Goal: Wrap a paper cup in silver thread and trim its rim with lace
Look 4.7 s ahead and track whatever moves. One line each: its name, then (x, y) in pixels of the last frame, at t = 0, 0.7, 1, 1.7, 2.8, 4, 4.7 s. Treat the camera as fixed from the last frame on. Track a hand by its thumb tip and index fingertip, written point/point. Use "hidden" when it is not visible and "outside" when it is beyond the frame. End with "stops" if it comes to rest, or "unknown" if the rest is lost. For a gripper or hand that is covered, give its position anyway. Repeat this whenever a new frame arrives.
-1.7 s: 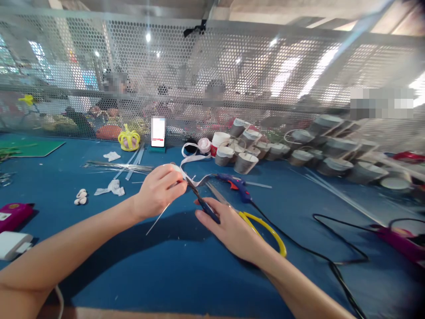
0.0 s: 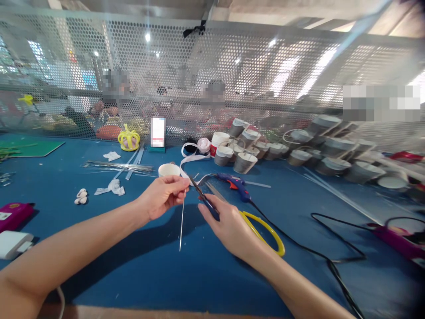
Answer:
blue-handled pliers: (206, 201) (205, 201) (209, 194) (207, 198) (211, 191) (206, 200) (204, 202)
thin silver wire strand: (183, 204) (185, 183) (182, 196) (181, 197) (184, 197) (186, 181) (181, 180)
left hand: (191, 180)/(186, 189) (188, 183)/(187, 186) (189, 181)/(187, 193) (190, 178)/(185, 188) (188, 188)/(186, 193) (191, 183)/(185, 186) (182, 185)/(190, 184)
right hand: (200, 202)/(196, 202) (199, 204)/(195, 205) (202, 199)/(199, 201) (201, 201)/(198, 202) (204, 196)/(203, 201) (199, 203)/(197, 200) (198, 206)/(199, 215)

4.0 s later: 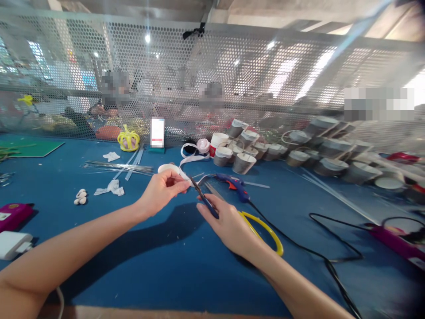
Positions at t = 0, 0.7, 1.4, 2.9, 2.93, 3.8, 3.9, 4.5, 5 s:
blue-handled pliers: (205, 200) (203, 202) (203, 200) (205, 198) (206, 198) (209, 196) (212, 190) (208, 195) (208, 196)
thin silver wire strand: (186, 182) (181, 181) (180, 195) (182, 187) (181, 190) (184, 190) (187, 187) (187, 182) (189, 180)
left hand: (190, 183)/(184, 187) (182, 185)/(189, 184) (192, 185)/(184, 185) (190, 177)/(184, 189) (190, 177)/(185, 189) (190, 177)/(185, 192) (189, 182)/(183, 194) (189, 177)/(184, 186) (187, 185)/(188, 188)
right hand: (198, 203)/(196, 201) (197, 206)/(199, 215) (198, 204)/(197, 210) (199, 201)/(197, 202) (199, 201)/(197, 202) (203, 198)/(200, 198) (205, 195)/(203, 200) (202, 199)/(199, 199) (201, 200)/(197, 202)

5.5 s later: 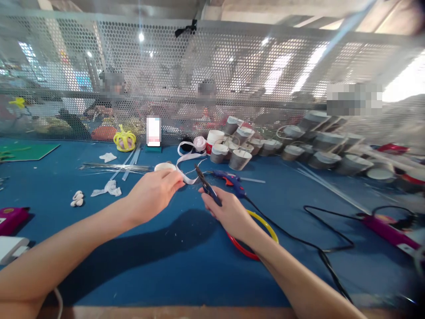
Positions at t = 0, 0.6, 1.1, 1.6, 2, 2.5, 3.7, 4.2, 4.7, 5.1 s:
blue-handled pliers: (207, 188) (205, 192) (200, 198) (204, 193) (202, 197) (203, 192) (204, 193) (201, 194) (199, 197) (204, 194)
left hand: (182, 181)/(179, 188) (186, 176)/(177, 178) (186, 179)/(176, 181) (181, 182)/(188, 181) (186, 178)/(177, 181) (179, 180)/(187, 178) (185, 176)/(182, 179) (184, 180)/(181, 182) (187, 180)/(178, 181) (177, 177)/(183, 173)
right hand: (201, 193)/(198, 196) (198, 196)/(196, 194) (193, 201)/(190, 199) (196, 195)/(196, 203) (194, 200)/(193, 203) (197, 195)/(203, 207) (196, 197)/(195, 200) (194, 198)/(196, 209) (191, 201)/(189, 201) (195, 196)/(196, 204)

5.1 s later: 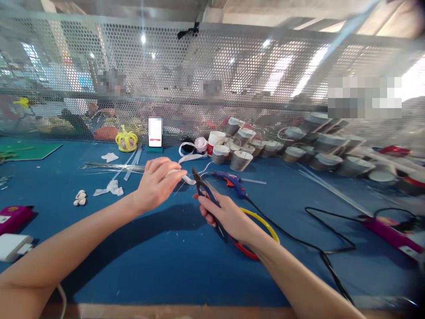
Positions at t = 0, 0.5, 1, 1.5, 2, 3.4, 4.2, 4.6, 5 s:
left hand: (179, 178)/(185, 174) (186, 176)/(182, 181) (187, 183)/(182, 185) (176, 172)/(183, 171) (184, 177)/(184, 180) (183, 176)/(183, 178) (184, 177)/(180, 180) (184, 179)/(183, 181) (184, 182)/(184, 185)

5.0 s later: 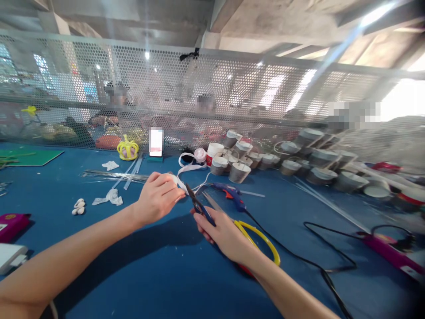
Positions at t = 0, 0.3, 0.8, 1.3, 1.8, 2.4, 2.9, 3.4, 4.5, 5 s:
left hand: (184, 194)/(183, 196) (188, 190)/(182, 195) (183, 195)/(185, 195) (182, 200)/(190, 184) (180, 195)/(184, 194) (181, 194)/(189, 189) (187, 189)/(183, 198) (184, 197)/(184, 198) (184, 189)/(179, 196) (186, 201)/(189, 192)
right hand: (194, 211)/(192, 217) (194, 210)/(193, 215) (193, 212)/(196, 222) (197, 208)/(196, 214) (194, 212)/(201, 224) (198, 206)/(198, 213) (195, 210)/(196, 216) (195, 210)/(197, 219) (193, 210)/(192, 211) (194, 209)/(196, 218)

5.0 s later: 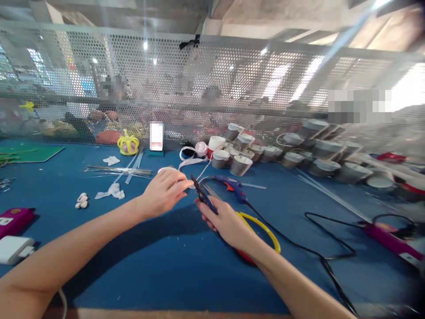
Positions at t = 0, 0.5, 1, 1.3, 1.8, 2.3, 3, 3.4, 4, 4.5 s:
left hand: (188, 193)/(191, 185) (180, 192)/(182, 193) (188, 190)/(185, 187) (183, 189)/(186, 187) (186, 187)/(184, 191) (192, 188)/(185, 193) (187, 188)/(182, 192) (189, 191)/(185, 184) (185, 188)/(183, 192) (188, 187)/(185, 189)
right hand: (196, 201)/(198, 210) (193, 208)/(202, 219) (196, 203)/(199, 213) (195, 203)/(202, 215) (198, 203)/(195, 204) (198, 203)/(195, 196) (196, 205)/(193, 203) stops

